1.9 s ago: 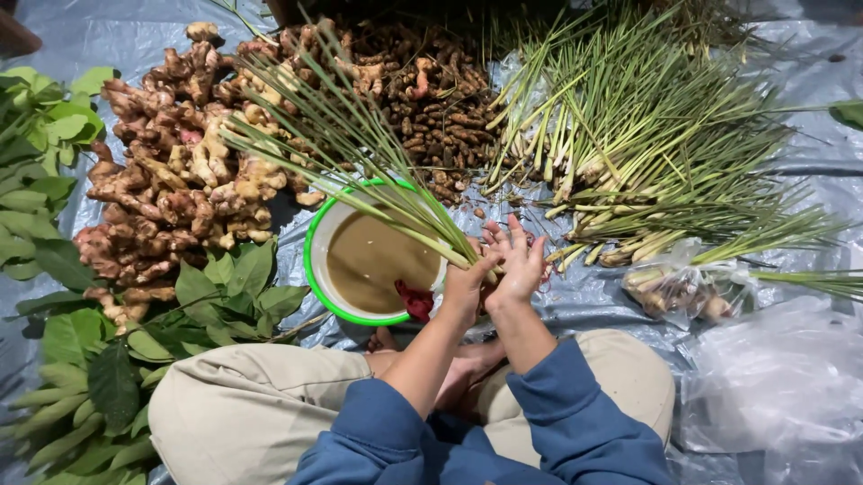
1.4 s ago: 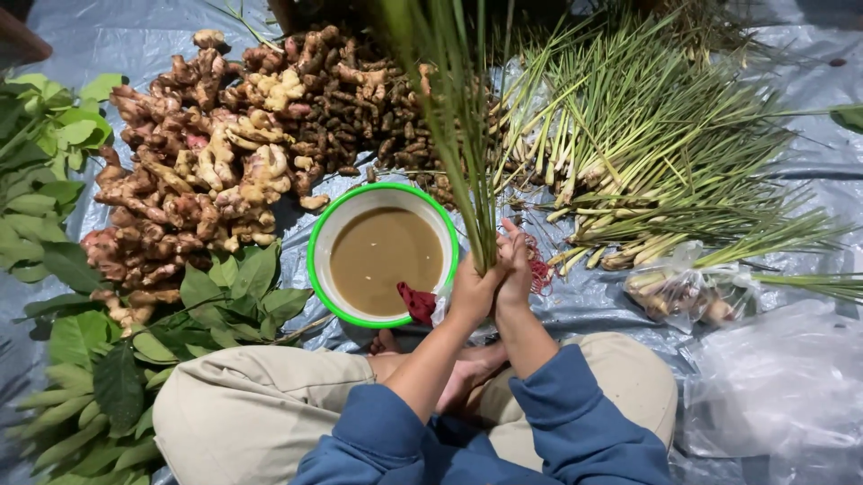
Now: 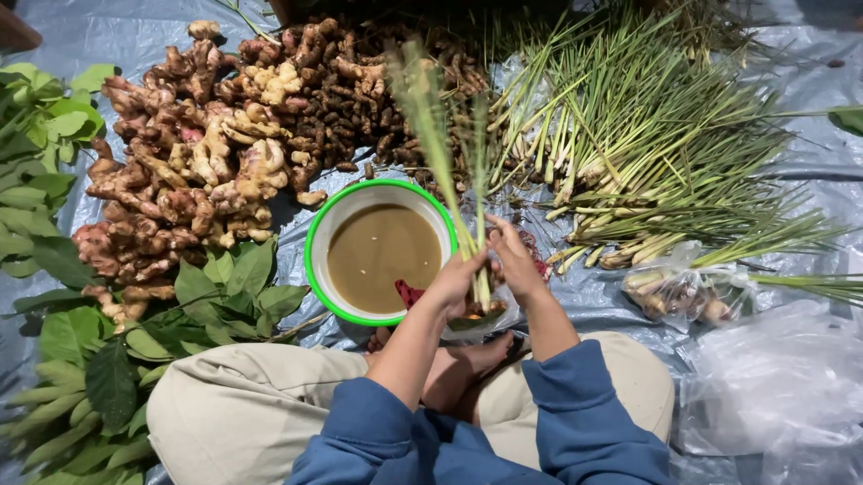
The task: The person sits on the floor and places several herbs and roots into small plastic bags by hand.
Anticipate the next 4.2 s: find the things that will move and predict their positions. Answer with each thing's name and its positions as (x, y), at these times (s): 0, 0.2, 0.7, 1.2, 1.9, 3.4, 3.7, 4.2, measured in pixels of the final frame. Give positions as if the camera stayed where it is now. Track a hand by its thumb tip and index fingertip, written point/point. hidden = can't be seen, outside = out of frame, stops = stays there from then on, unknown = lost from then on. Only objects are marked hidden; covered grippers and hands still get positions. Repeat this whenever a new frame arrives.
bunch of lemongrass stalks: (454, 202) (404, 213) (402, 204) (400, 201) (379, 189) (367, 165) (390, 153) (389, 163)
left hand: (492, 246)/(493, 249) (460, 226)/(462, 225) (458, 227)/(465, 217) (468, 228)/(466, 222) (453, 221)/(450, 214) (469, 235)/(460, 235) (455, 240)/(445, 238) (458, 247)/(447, 244)
right hand: (492, 232)/(485, 216) (466, 277)/(483, 233) (479, 245)/(485, 230) (541, 236)/(508, 221) (473, 246)/(485, 239) (503, 232)/(496, 236) (536, 234)/(536, 236) (540, 262)/(540, 266)

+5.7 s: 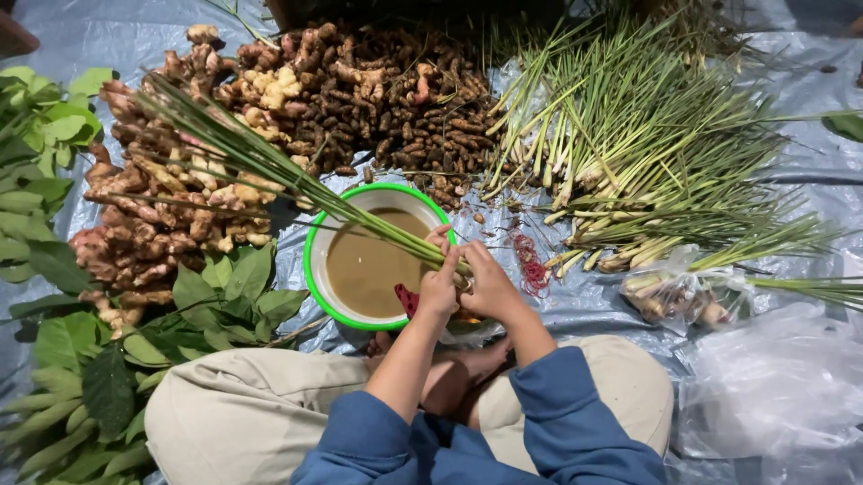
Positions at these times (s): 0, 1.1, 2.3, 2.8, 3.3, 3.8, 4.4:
bunch of lemongrass stalks: (330, 202) (371, 184) (367, 249) (376, 261) (376, 274) stops
red rubber band: hidden hidden hidden (524, 245) (517, 241) (514, 244) (502, 251)
left hand: (453, 243)/(443, 252) (508, 248)/(470, 239) (482, 271)/(455, 259) (476, 280)/(456, 264) (483, 284)/(467, 265) (484, 284)/(472, 248) (474, 284)/(494, 245)
right hand: (462, 293)/(452, 259) (482, 254)/(489, 264) (499, 267)/(493, 256) (560, 224)/(517, 214) (537, 223)/(509, 216) (527, 244)/(520, 223) (481, 280)/(513, 252)

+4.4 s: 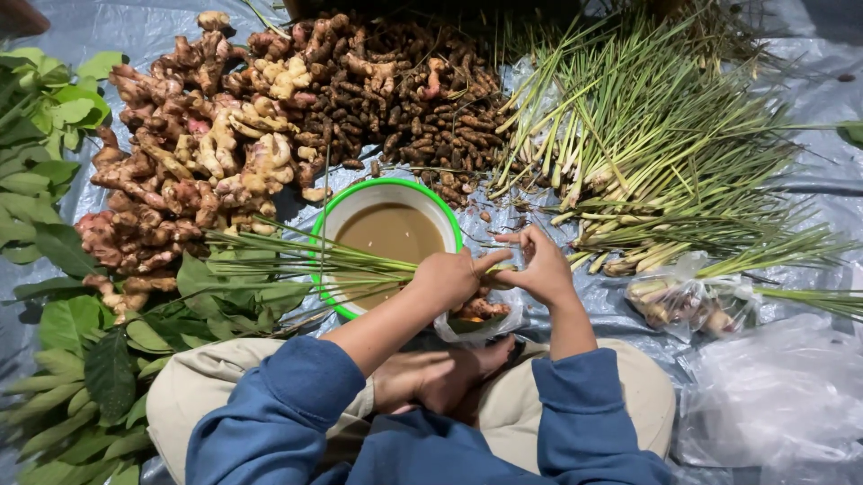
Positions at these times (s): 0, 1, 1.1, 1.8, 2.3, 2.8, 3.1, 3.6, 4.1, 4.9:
bunch of lemongrass stalks: (378, 268) (377, 265) (377, 266) (367, 273) (373, 280) (393, 269) (386, 264) (405, 257) (388, 256) (365, 252)
red rubber band: (512, 251) (496, 265) (496, 265) (491, 263) (504, 259) (491, 234) (489, 241) (534, 257) (527, 249) hidden
left hand: (483, 283)/(505, 244) (485, 277)/(491, 250) (486, 277)/(488, 250) (478, 279)/(485, 251) (485, 262)/(478, 246) (484, 221)/(469, 200) (489, 229)/(488, 199) (512, 253)/(518, 240) (487, 247)/(497, 227) (459, 279)/(473, 271)
right hand: (490, 279)/(524, 252) (495, 293)/(493, 249) (493, 283)/(495, 250) (491, 283)/(499, 239) (494, 286)/(514, 250) (487, 256)/(503, 281) (544, 242)/(542, 269) (569, 236)/(576, 218) (559, 255)/(540, 208) (483, 273)/(480, 257)

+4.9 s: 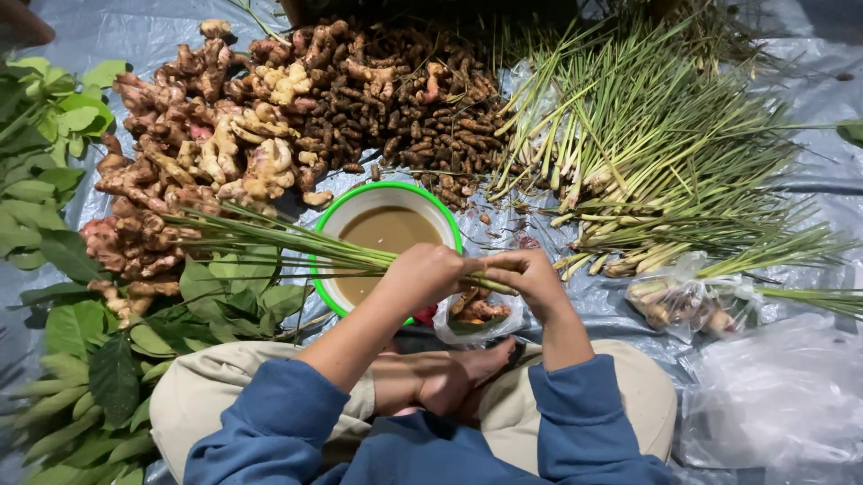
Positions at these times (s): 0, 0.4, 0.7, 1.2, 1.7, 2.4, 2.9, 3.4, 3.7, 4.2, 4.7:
bunch of lemongrass stalks: (364, 256) (363, 255) (362, 237) (509, 160) (570, 243) (496, 252) (492, 259) (552, 302) (557, 335) (542, 346) (555, 396)
small clear plastic bag of roots: (479, 311) (479, 311) (479, 311) (479, 311) (468, 317) (481, 318) (494, 312) (495, 304) (479, 319) (478, 319) (485, 332)
left hand: (458, 281)/(471, 273) (467, 296)/(469, 258) (468, 276)/(490, 248) (504, 307)/(505, 295) (449, 292)/(441, 286) (476, 302)/(468, 286) (486, 302)/(473, 290) (497, 325)/(489, 301) (477, 309)/(487, 295) (476, 292)/(480, 289) (496, 330)/(495, 293)
right hand: (482, 275)/(478, 259) (481, 273)/(476, 252) (477, 302)/(484, 291) (523, 247)/(517, 248) (478, 301)/(477, 285) (476, 311)/(474, 296) (521, 286)/(523, 283) (520, 288)/(516, 280) (504, 286)/(500, 279) (486, 307)/(488, 277) (476, 299)/(484, 291)

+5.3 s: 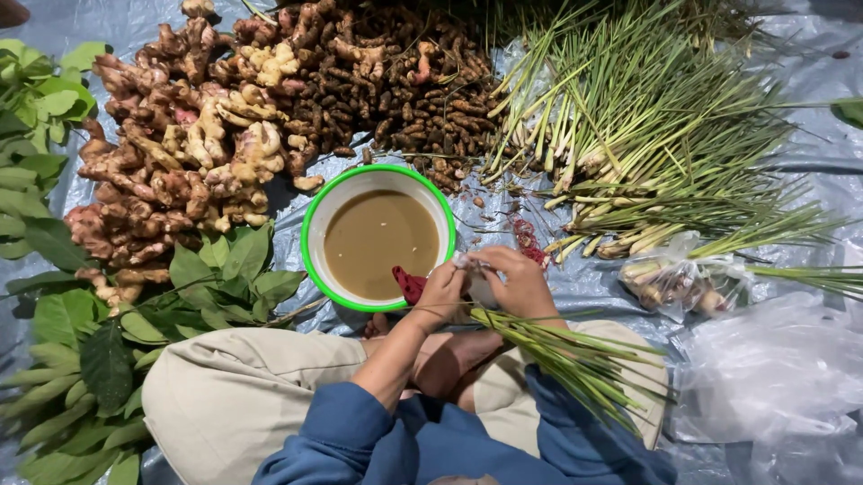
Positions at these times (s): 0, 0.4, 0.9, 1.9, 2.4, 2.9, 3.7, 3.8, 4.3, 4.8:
bunch of lemongrass stalks: (546, 344) (540, 341) (534, 336) (509, 204) (491, 184) (510, 187) (511, 186) (510, 184) (522, 192) (539, 197)
left hand: (462, 269)/(470, 271) (467, 259)/(463, 271) (468, 250)/(459, 268) (431, 250)/(440, 249) (440, 244)/(441, 242) (463, 284)/(479, 267) (469, 259)/(484, 246) (470, 263)/(481, 245) (477, 280)/(481, 244) (460, 262)/(475, 253)
right hand: (479, 267)/(469, 258) (476, 264)/(471, 257) (473, 263)/(470, 259) (509, 257)/(504, 252) (464, 266)/(464, 255) (479, 260)/(471, 247) (475, 266)/(490, 247) (481, 266)/(493, 248) (478, 272)/(483, 272) (493, 257)/(489, 259)

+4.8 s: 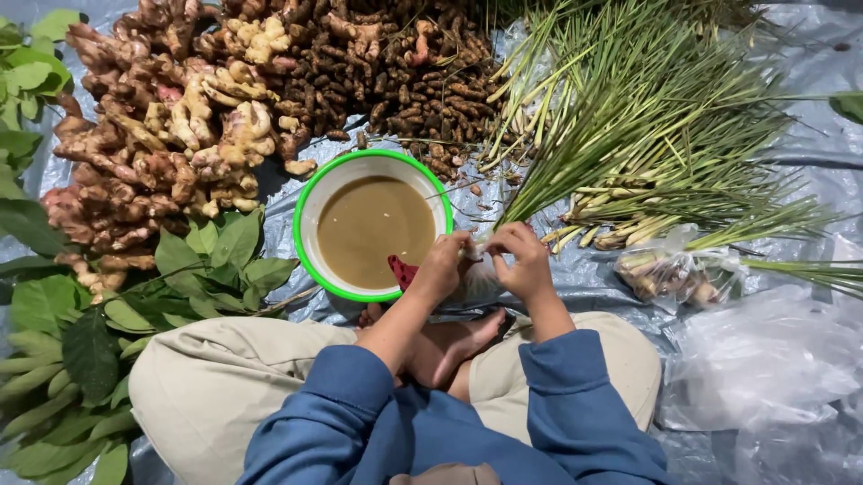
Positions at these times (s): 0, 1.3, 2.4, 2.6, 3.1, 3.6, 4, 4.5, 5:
bunch of lemongrass stalks: (539, 186) (542, 276) (495, 154) (505, 163) (518, 166) (501, 165) (501, 165) (508, 167) (504, 158)
left hand: (457, 251)/(472, 242) (458, 255)/(468, 249) (470, 238)/(483, 227) (475, 249)/(485, 243) (474, 255)/(480, 254) (471, 239)/(475, 234) (469, 250)/(475, 251) (474, 247)/(477, 250) (477, 247)/(473, 253)
right hand: (491, 247)/(487, 249) (523, 229)/(512, 234) (472, 247)/(475, 243) (478, 245)/(479, 241) (495, 242)/(487, 230) (485, 251)/(479, 247) (478, 242)/(479, 238) (488, 239)/(488, 248) (480, 236)/(471, 236)

